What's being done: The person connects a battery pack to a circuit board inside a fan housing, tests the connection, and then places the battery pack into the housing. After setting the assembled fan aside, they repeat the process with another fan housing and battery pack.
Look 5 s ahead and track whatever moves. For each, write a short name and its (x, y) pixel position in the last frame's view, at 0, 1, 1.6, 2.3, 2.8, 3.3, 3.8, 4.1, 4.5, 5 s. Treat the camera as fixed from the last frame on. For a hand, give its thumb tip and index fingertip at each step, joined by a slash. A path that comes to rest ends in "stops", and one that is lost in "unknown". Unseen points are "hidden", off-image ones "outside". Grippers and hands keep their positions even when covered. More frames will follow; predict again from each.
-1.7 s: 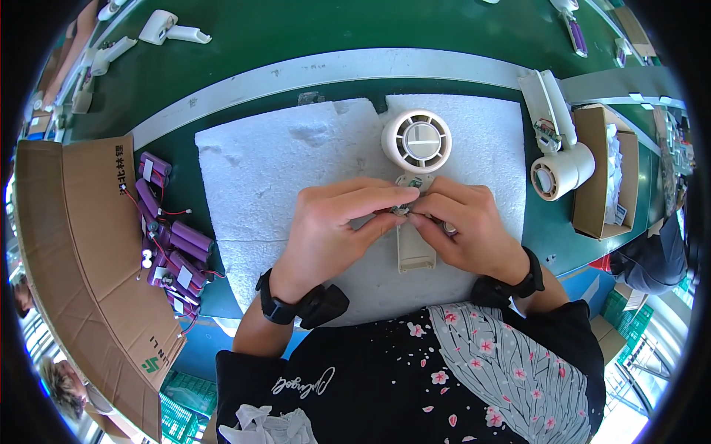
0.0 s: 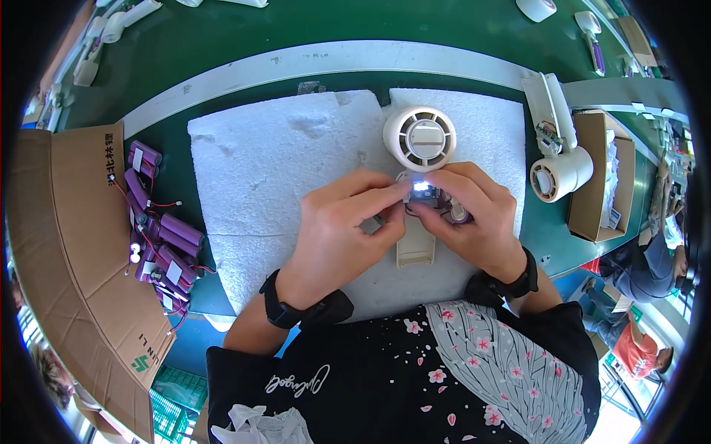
white fan housing with circuit board: hidden hidden hidden outside outside outside outside outside (244, 4) (243, 19)
left hand: (393, 208)/(407, 185) (391, 210)/(406, 190) (395, 205)/(414, 178) (391, 204)/(422, 192) (394, 202)/(424, 189) (398, 211)/(427, 198) (403, 193)/(430, 186) (414, 183)/(439, 180) (409, 181)/(436, 179) (411, 175)/(434, 174)
right hand: (418, 209)/(425, 175) (429, 208)/(432, 181) (433, 204)/(431, 188) (425, 204)/(430, 178) unknown

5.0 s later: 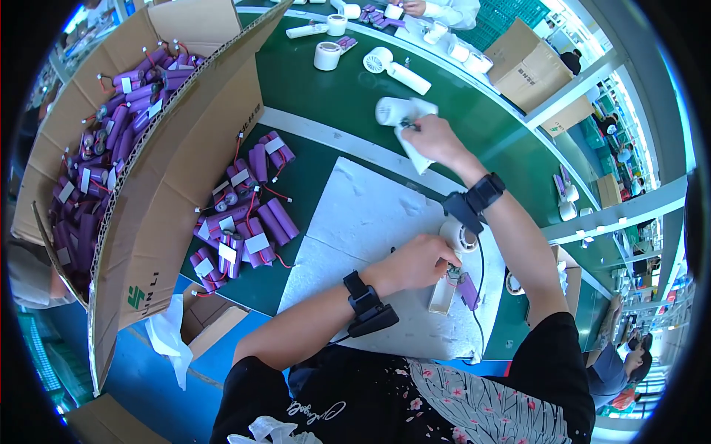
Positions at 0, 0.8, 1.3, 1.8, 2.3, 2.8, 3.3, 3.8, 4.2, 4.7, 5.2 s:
white fan housing with circuit board: (453, 259) (458, 257) (445, 276) (448, 254) (439, 241) stops
purple battery pack: (468, 291) (468, 291) (468, 291) (468, 291) (463, 277) (462, 273) (459, 274) (461, 272) (461, 277) (463, 269) (465, 296)
white fan housing with circuit board: (422, 112) (319, 153) stops
white fan housing with circuit board: (403, 127) (309, 195) stops
white fan housing with circuit board: (392, 68) (392, 68) (363, 141) (351, 160) stops
left hand: (441, 260)/(455, 263) (445, 267)/(461, 266) (436, 270)/(452, 265) (429, 271)/(450, 263) (420, 263)/(441, 248) stops
right hand: (396, 131)/(408, 136) (423, 92)/(432, 74) (371, 169)/(382, 168) (470, 289)/(474, 260) (468, 284)/(469, 272) (467, 288)/(472, 281) (466, 286)/(470, 282) (467, 282)/(471, 277) (482, 281)/(486, 274) (472, 284)/(479, 250) (468, 314)/(451, 264)

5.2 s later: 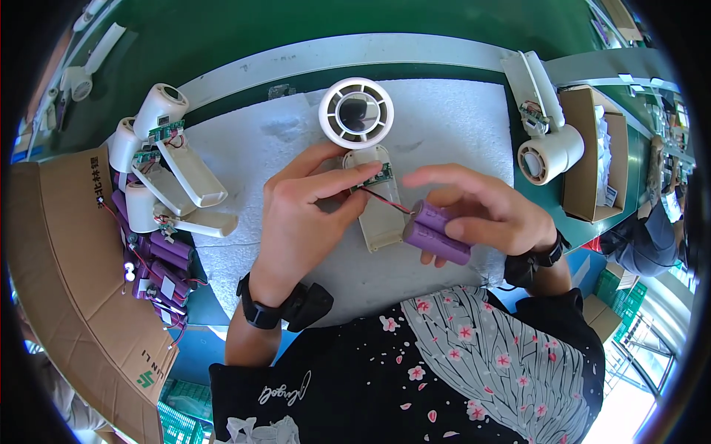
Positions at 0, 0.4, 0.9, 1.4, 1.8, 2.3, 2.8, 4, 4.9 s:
white fan housing with circuit board: (364, 153) (367, 153) (361, 155) (359, 157) (361, 159) (362, 159) (373, 170) outside hidden
purple battery pack: (439, 233) (441, 228) (390, 230) (385, 225) (385, 224) (380, 219) (390, 232) (437, 29) hidden
left hand: (358, 191)/(375, 164) (369, 192)/(378, 166) (362, 195)/(380, 167) (356, 195)/(381, 166) (365, 193)/(383, 169) (365, 213)/(382, 167) (384, 225)/(392, 173) (378, 179)/(377, 128) (410, 185)/(386, 185)
right hand: (452, 259)/(403, 180) (458, 276)/(406, 184) (407, 260)/(380, 200) (407, 253)/(385, 213) (406, 252)/(390, 217) (397, 249)/(390, 217) (392, 219)/(394, 193) (434, 96)/(449, 44) outside

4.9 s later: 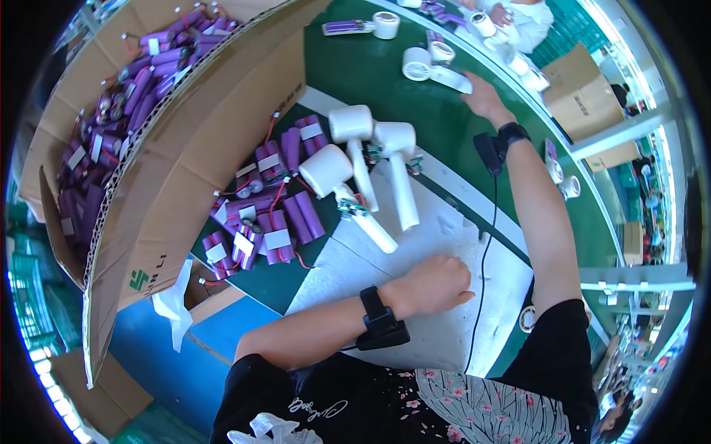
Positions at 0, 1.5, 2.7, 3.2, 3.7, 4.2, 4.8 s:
white fan housing with circuit board: (431, 71) (431, 71) (456, 287) stops
purple battery pack: hidden (470, 335) (467, 319) (465, 320) (466, 320) (477, 319) (478, 318)
left hand: (468, 295)/(451, 290) (449, 345)/(460, 336) (439, 302)/(458, 296) (446, 303)/(464, 300) (440, 307)/(456, 301) (448, 310)/(456, 299) (446, 301)/(458, 294)
right hand: (464, 91)/(466, 71) (482, 334)/(507, 309) (451, 309)/(458, 301) (451, 310)/(459, 306) (453, 311)/(458, 303) stops

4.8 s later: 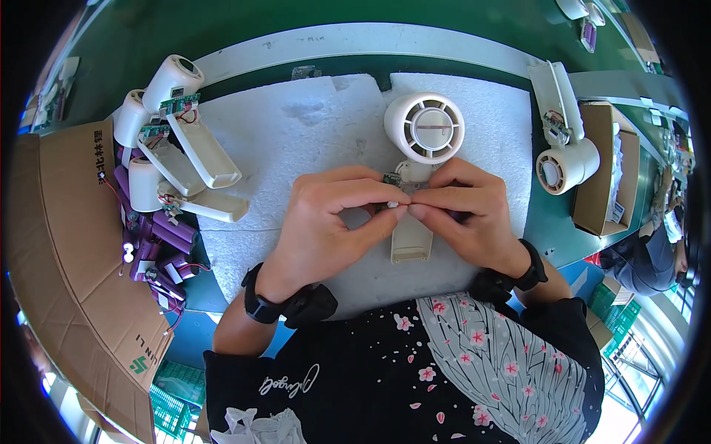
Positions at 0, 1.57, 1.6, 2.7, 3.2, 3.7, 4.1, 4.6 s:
left hand: (389, 212)/(401, 197) (378, 215)/(394, 180) (378, 215)/(394, 181) (384, 212)/(410, 176) (388, 208)/(406, 184) (386, 208)/(407, 188) (400, 211)/(411, 172) (405, 212)/(415, 176)
right hand: (415, 214)/(410, 199) (416, 212)/(410, 201) (416, 212)/(410, 201) (417, 209)/(424, 177) (416, 207)/(427, 172) (418, 207)/(415, 174) (424, 199)/(428, 171) (431, 205)/(429, 186)

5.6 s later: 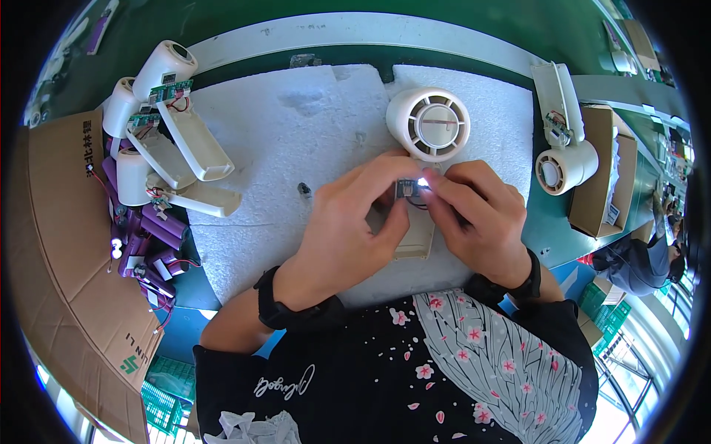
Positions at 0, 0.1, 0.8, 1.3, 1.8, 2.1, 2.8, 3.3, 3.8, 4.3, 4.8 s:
white fan housing with circuit board: (422, 163) (422, 162) (411, 161) (393, 146) (388, 144) (393, 141) (384, 137) (379, 137) (387, 139) stops
purple battery pack: (462, 218) (462, 212) (466, 216) (452, 182) (447, 180) (449, 180) (442, 174) (444, 173) (444, 186) (451, 238) (428, 237)
white adhesive backing paper: hidden hidden hidden (461, 181) (449, 178) (452, 178) (443, 169) (626, 142) hidden hidden hidden
left hand: (397, 202)/(413, 169) (398, 202)/(423, 172) (391, 198)/(422, 176) (378, 188)/(402, 159) (375, 185)/(398, 157) (380, 183)/(402, 153) (371, 179)/(390, 149) (370, 177)/(387, 144) (373, 178)/(396, 147) (381, 191)/(398, 157) (387, 192)/(402, 157)
right hand: (430, 195)/(430, 182) (429, 192)/(432, 180) (448, 232)/(437, 173) (473, 186)/(471, 165) (453, 203)/(458, 192) (460, 203)/(465, 192) (453, 206)/(459, 198) (613, 167)/(617, 149) (448, 192)/(431, 163) (470, 282)/(421, 196) (441, 274)/(421, 205)

